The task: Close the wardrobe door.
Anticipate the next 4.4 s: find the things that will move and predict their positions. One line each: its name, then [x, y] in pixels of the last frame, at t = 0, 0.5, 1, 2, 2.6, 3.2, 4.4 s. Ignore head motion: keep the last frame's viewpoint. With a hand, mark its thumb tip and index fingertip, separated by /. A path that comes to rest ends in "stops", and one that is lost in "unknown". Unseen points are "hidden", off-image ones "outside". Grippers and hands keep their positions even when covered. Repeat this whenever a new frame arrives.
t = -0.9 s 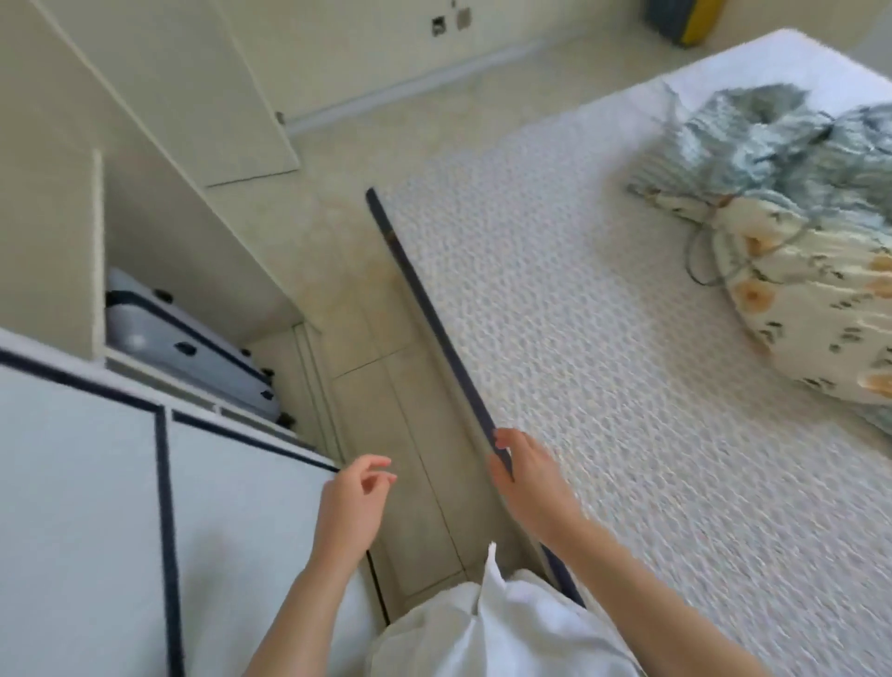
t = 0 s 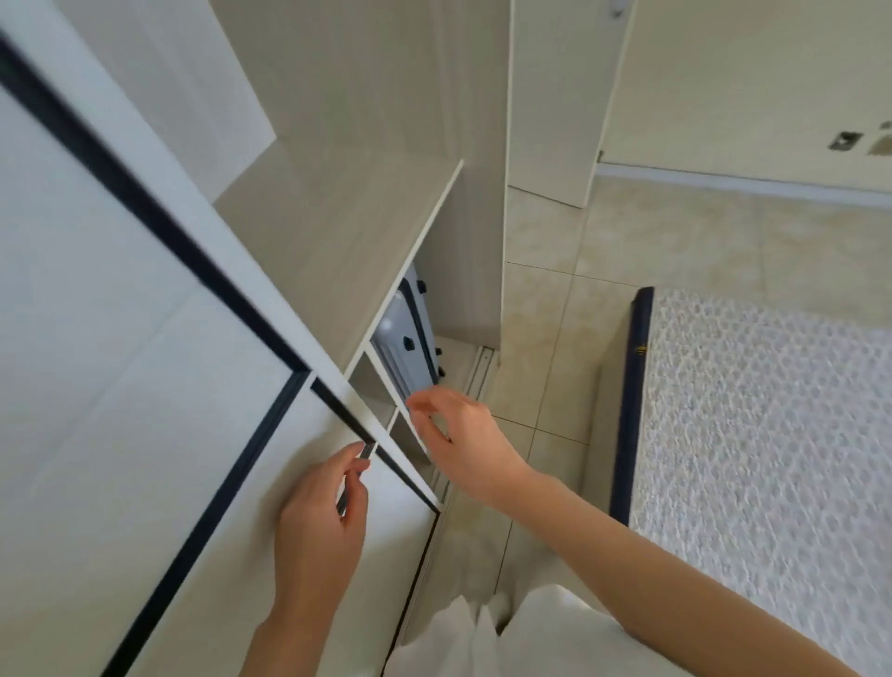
white sliding wardrobe door with black trim: [174, 475] [64, 498] [16, 503] [157, 348] [263, 252] [300, 197] [354, 144]
left hand: [349, 484]/[361, 447] [195, 598]/[242, 562] outside/[121, 602] [283, 418]/[297, 338] [379, 259]/[397, 184] [427, 203]/[434, 139] [467, 130]/[469, 89]
right hand: [416, 411]/[408, 398] [280, 450]/[303, 391] [244, 449]/[303, 389] [343, 276]/[377, 253] [417, 163]/[438, 160] [440, 143]/[455, 140] [470, 90]/[483, 90]

